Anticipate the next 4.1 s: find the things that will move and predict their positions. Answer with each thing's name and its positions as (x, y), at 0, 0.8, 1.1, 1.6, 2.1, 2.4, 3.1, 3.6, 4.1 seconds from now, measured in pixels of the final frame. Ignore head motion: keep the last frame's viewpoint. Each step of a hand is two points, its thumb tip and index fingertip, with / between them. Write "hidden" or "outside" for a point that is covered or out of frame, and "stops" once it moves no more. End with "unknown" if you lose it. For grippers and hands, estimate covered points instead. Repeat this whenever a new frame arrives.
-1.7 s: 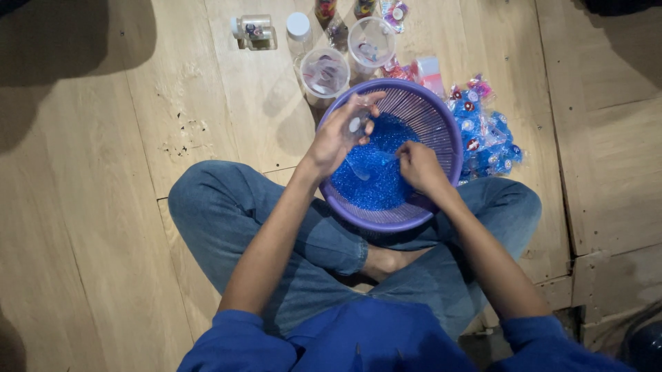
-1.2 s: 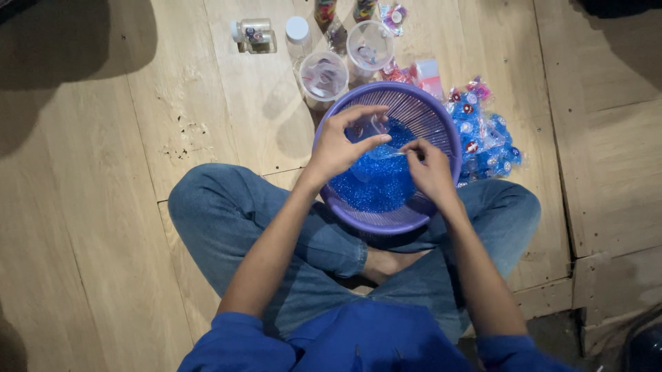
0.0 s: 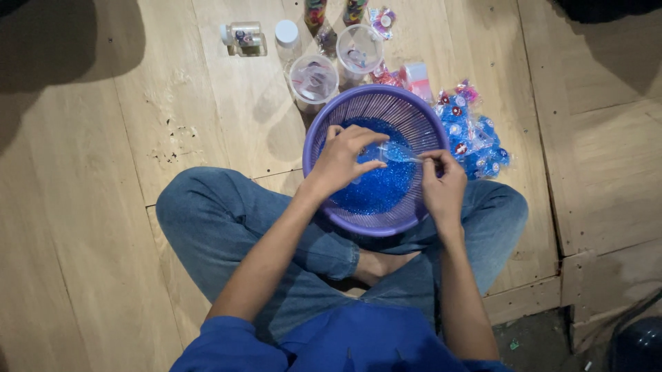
clear plastic spoon: (401, 155) (398, 150) (423, 130) (377, 154) (370, 158) (370, 160) (411, 140) (412, 121) (374, 151)
small clear zip bag with round sticker: (369, 152) (369, 151) (363, 138) (345, 128) (351, 122) (350, 128) (371, 144) (361, 134) (346, 125)
left hand: (383, 168)/(386, 141) (388, 166)/(389, 137) (364, 119)/(380, 120) (340, 106)/(365, 107) (369, 124)/(363, 101) (375, 129)/(365, 103) (385, 156)/(387, 129) (362, 122)/(378, 114) (331, 106)/(359, 101)
right hand: (430, 160)/(420, 156) (424, 154)/(416, 151) (449, 147)/(441, 138) (392, 154)/(388, 152) (389, 155)/(382, 155) (388, 156)/(379, 157) (440, 144)/(430, 142) (441, 135)/(432, 123) (389, 154)/(382, 149)

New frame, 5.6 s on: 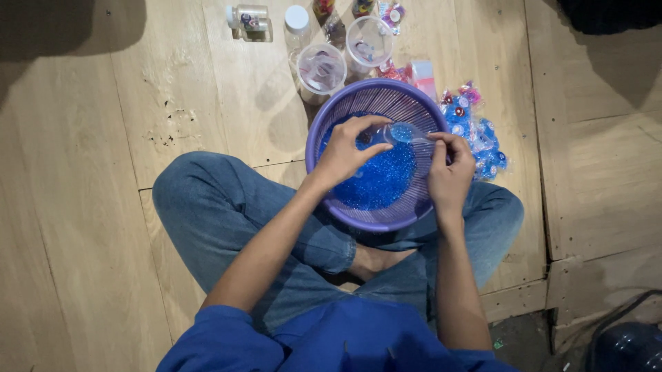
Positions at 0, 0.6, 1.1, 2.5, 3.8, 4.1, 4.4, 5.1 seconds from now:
clear plastic spoon: (408, 134) (404, 129) (404, 129) (370, 144) (407, 125) (421, 112) (388, 143) (376, 150)
small clear zip bag with round sticker: (373, 136) (368, 135) (365, 135) (352, 114) (370, 133) (368, 126) (360, 123) (353, 121)
left hand: (392, 147)/(392, 120) (392, 147)/(387, 116) (378, 115)/(377, 115) (343, 93)/(366, 89) (393, 141)/(390, 111) (361, 107)/(378, 105) (352, 99)/(369, 100) (377, 120)/(361, 99)
right hand: (441, 141)/(430, 137) (436, 138)/(424, 128) (430, 140)/(422, 131) (390, 144)/(381, 142) (439, 135)/(428, 125) (450, 131)/(442, 117) (409, 147)/(403, 141) (396, 152)/(385, 150)

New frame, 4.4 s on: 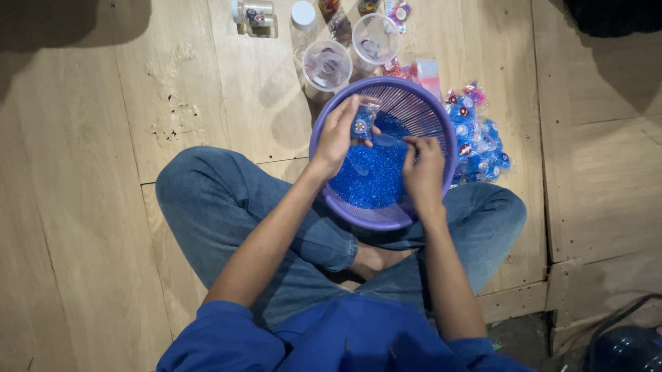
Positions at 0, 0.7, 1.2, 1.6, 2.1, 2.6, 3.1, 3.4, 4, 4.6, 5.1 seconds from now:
clear plastic spoon: (391, 142) (378, 149) (415, 139) (404, 133) (402, 130) (418, 130) (398, 147) hidden hidden hidden hidden
small clear zip bag with round sticker: (363, 121) (357, 119) (376, 132) (378, 137) (374, 138) (377, 134) (380, 142) (387, 152) (386, 154) (390, 154) (392, 156)
left hand: (356, 97)/(373, 98) (381, 118)/(365, 97) (387, 142)/(386, 120) (391, 147)/(388, 127) (398, 145)/(394, 116) (388, 130)/(393, 122) (393, 136)/(396, 132) (398, 147)/(402, 140) (392, 145)/(395, 138) (392, 143)/(397, 142) (398, 149)/(403, 149)
right hand: (412, 146)/(406, 140) (399, 151)/(387, 149) (443, 152)/(432, 143) (434, 147)/(426, 137) (432, 144)/(423, 132) (443, 149)/(436, 136) (403, 150)/(404, 142) (407, 151)/(406, 150) (407, 150)/(406, 150) (409, 148)/(408, 149) (404, 151)/(406, 150)

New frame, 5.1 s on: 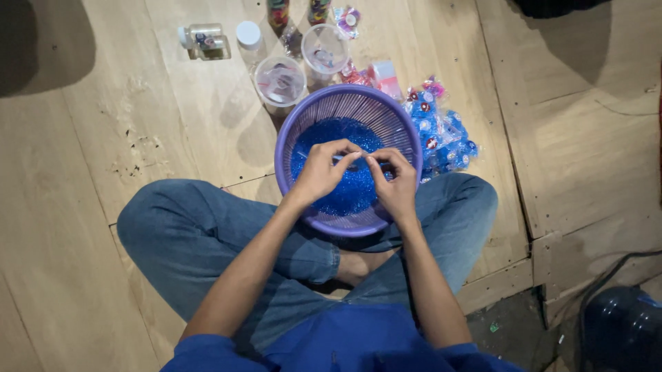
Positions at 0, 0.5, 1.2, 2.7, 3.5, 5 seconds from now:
small clear zip bag with round sticker: (357, 163) (417, 127) (426, 105) hidden hidden hidden
left hand: (360, 156)/(365, 156) (362, 147)/(368, 135) (365, 150)/(361, 152) (326, 116)/(332, 109) (357, 148)/(356, 140) (356, 153)/(360, 149)
right hand: (367, 157)/(369, 155) (431, 124)/(430, 129) (443, 97)/(445, 95) (344, 64)/(353, 58) (358, 164)/(360, 158) (361, 163)/(365, 156)

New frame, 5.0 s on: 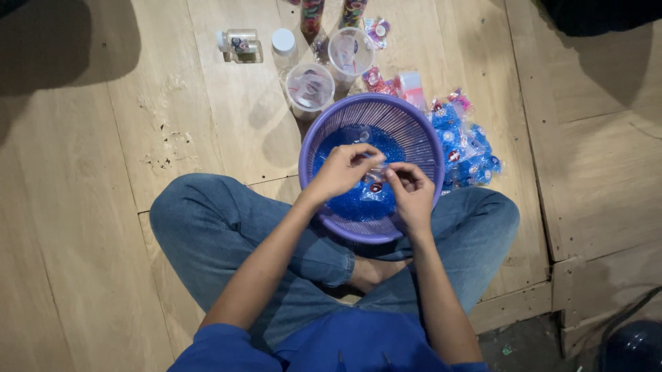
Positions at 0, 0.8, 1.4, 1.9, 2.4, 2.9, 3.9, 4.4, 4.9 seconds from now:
small clear zip bag with red sticker: (374, 182) (376, 178) (380, 181) (375, 186) (374, 173) (379, 168) (378, 176) (379, 173) (381, 170)
left hand: (380, 161)/(384, 157) (380, 172)/(380, 168) (379, 178)/(380, 174) (379, 179)/(382, 173) (375, 172)/(378, 167) (382, 166)/(380, 154) (370, 187)/(382, 163) (374, 184)/(378, 162) (385, 171)/(388, 165)

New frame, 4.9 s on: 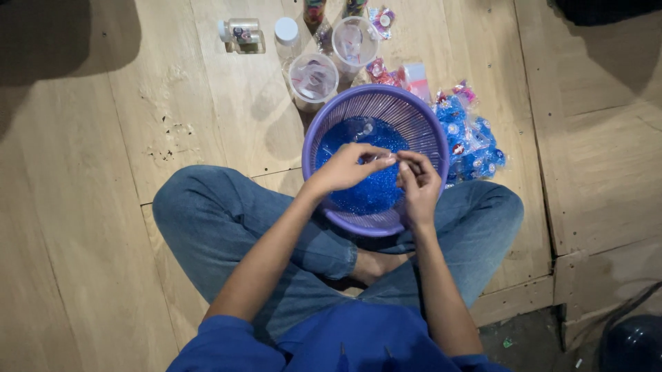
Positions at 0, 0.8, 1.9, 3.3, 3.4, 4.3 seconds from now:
clear plastic spoon: hidden (372, 155) (372, 155) (370, 169) stops
small clear zip bag with red sticker: (387, 161) (374, 178) (354, 135) (358, 128) (362, 135) (364, 151)
left hand: (391, 163)/(394, 156) (390, 163)/(385, 185) (355, 110)/(380, 125) (376, 138)/(375, 111) (378, 142)/(377, 117) (370, 164)/(371, 141)
right hand: (403, 164)/(401, 153) (382, 174)/(381, 168) (384, 169)/(383, 162) stops

